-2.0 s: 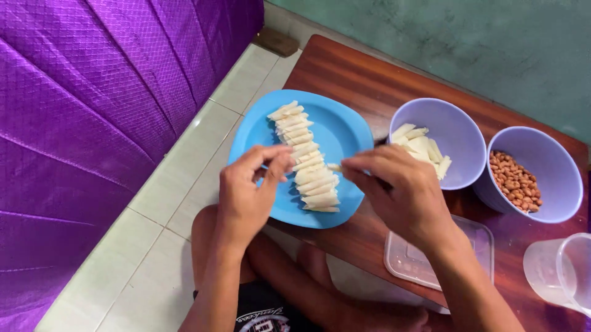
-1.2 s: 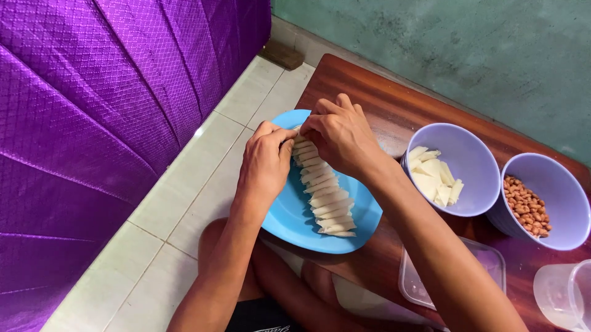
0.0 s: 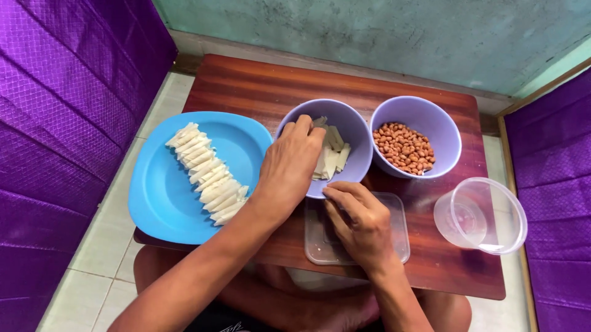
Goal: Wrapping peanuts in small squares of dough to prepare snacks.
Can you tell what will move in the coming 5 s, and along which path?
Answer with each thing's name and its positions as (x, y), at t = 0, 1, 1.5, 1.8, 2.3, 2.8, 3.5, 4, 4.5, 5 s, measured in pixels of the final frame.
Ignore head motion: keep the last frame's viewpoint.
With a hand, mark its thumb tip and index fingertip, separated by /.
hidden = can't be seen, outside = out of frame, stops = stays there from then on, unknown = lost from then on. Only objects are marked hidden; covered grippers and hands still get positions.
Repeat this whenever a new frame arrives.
white dough wrapper: (314, 138) (351, 197) (368, 226) (369, 222) (367, 227) (366, 226) (373, 222) (369, 227) (369, 224) (366, 223)
left hand: (309, 146)/(316, 142) (334, 196)/(335, 191) (367, 224)/(376, 212) (366, 225)/(373, 207) (366, 220)/(368, 216) (368, 221)/(374, 211) (369, 219)/(370, 219) (368, 217)/(369, 216) (361, 204)/(365, 200) (368, 206)/(373, 200)
right hand: (328, 200)/(323, 192) (357, 196)/(347, 180) (377, 223)/(373, 219) (379, 219)/(376, 215) (376, 222)/(375, 209) (375, 226)/(372, 216) (379, 233)/(379, 218) (377, 229)/(378, 213) (377, 231)/(375, 228) (375, 228)/(371, 223)

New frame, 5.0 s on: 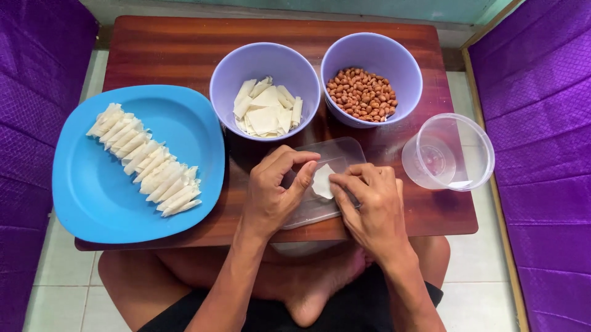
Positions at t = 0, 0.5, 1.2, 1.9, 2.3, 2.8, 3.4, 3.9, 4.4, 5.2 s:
white dough wrapper: (323, 182) (322, 191) (316, 182) (323, 193) (323, 193) (323, 193) (323, 193) (322, 194) (323, 190) (321, 189)
left hand: (317, 163)/(322, 156) (312, 180)/(320, 170) (309, 181)/(316, 171) (337, 164)/(349, 151) (332, 97)/(343, 99) (332, 95)/(345, 93) (344, 185)/(355, 168) (314, 210)/(312, 208) (318, 207)/(317, 203) (320, 202)/(315, 203)
right hand: (333, 184)/(328, 180) (336, 187)/(317, 184) (325, 188)/(322, 176) (376, 165)/(373, 140) (362, 97)/(358, 96) (356, 88)/(362, 93) (351, 208)/(342, 197) (331, 203)/(326, 203) stops

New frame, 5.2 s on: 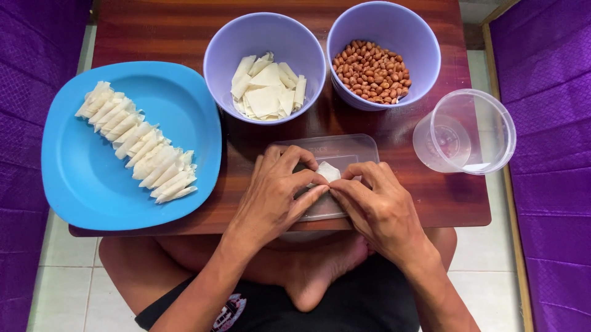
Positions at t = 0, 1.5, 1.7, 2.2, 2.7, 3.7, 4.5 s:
left hand: (326, 188)/(321, 188) (325, 186)/(321, 188) (326, 184)/(322, 184) (325, 200)/(327, 188) (332, 196)/(326, 195) (325, 185)/(323, 185) (328, 188)/(324, 173)
right hand: (336, 186)/(333, 187) (333, 184)/(334, 185) (327, 189)/(332, 184) (330, 194)/(336, 192) (338, 198)/(345, 194) (332, 180)/(332, 182) (336, 176)/(331, 178)

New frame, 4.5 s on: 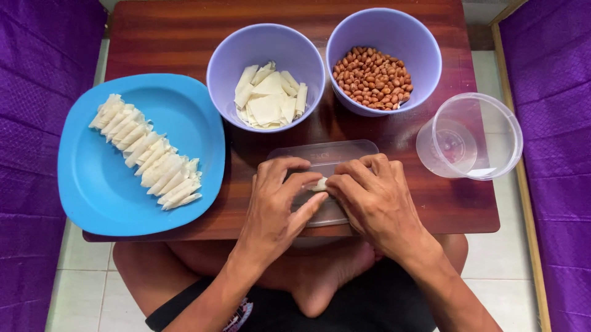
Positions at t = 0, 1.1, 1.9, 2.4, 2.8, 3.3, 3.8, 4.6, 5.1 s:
white dough wrapper: (319, 185) (315, 181) (305, 189) (328, 199) (334, 201) (284, 214) (159, 187) (136, 187) (137, 184)
left hand: (325, 195)/(321, 180) (320, 194)/(316, 178) (326, 204)/(310, 196) (323, 211)/(326, 193) (316, 210)/(317, 199) (278, 225)/(280, 211) (109, 218)/(105, 211) (138, 198)/(136, 187) (135, 195)/(134, 186)
right hand: (333, 183)/(329, 185) (327, 194)/(306, 185) (321, 208)/(317, 189) (336, 209)/(330, 197) (352, 215)/(349, 192) (305, 226)/(290, 213) (192, 185)/(166, 177) (161, 185)/(146, 184) (161, 183)/(150, 183)

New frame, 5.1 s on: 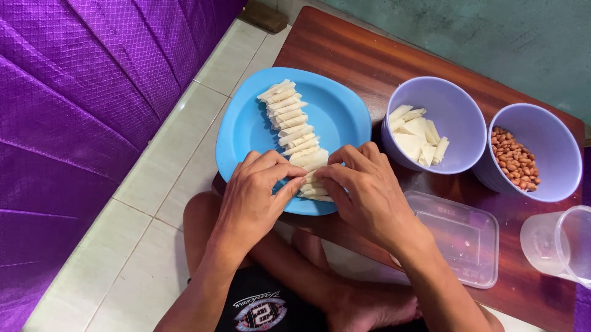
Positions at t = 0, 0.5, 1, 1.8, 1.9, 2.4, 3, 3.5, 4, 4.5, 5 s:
white dough wrapper: (310, 175) (327, 179) hidden hidden hidden hidden hidden hidden hidden hidden hidden
white dough wrapper: hidden hidden hidden (436, 162) (454, 165) (497, 242) (493, 247) (491, 244) (490, 242) (483, 245) (478, 240)
left hand: (300, 183)/(301, 174) (324, 187)/(325, 179) (422, 185)/(433, 174) (437, 144)/(425, 151) (460, 164)/(445, 169) (488, 247)/(493, 246) (508, 235)/(488, 254) (496, 245)/(499, 239) (487, 243)/(493, 229) (485, 244)/(492, 237) (481, 249)/(492, 231)
right hand: (328, 183)/(318, 179) (385, 202)/(377, 183) (416, 216)/(416, 199) (436, 211)/(441, 196) (439, 211)/(445, 194) (501, 249)/(522, 220) (495, 245)/(490, 231) (490, 251)/(486, 240) (478, 257)/(484, 253) (478, 254)/(487, 247) (474, 254)/(487, 240)

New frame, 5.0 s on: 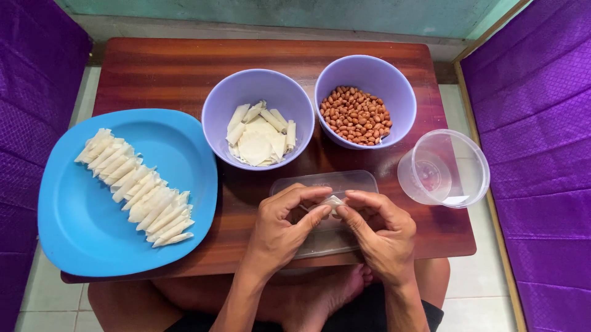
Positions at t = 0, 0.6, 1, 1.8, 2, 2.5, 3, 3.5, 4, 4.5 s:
white dough wrapper: (331, 204) (341, 199) (331, 217) (325, 220) (324, 224) (331, 210) (327, 222) (325, 216) (323, 209) (323, 209)
left hand: (329, 214)/(332, 192) (331, 217)/(334, 209) (327, 215)/(329, 209) (316, 227)/(315, 212) (318, 250)/(309, 214) (319, 242)/(312, 215) (318, 245)/(315, 227) (318, 246)/(319, 216) (325, 154)/(335, 138) (326, 107)/(335, 104)
right hand: (342, 215)/(347, 197) (342, 217)/(346, 194) (341, 216)/(339, 205) (337, 226)/(334, 215) (349, 230)/(350, 218) (345, 232)/(335, 213) (342, 234)/(335, 218) (346, 228)/(337, 212) (381, 149)/(372, 131) (363, 111)/(356, 111)

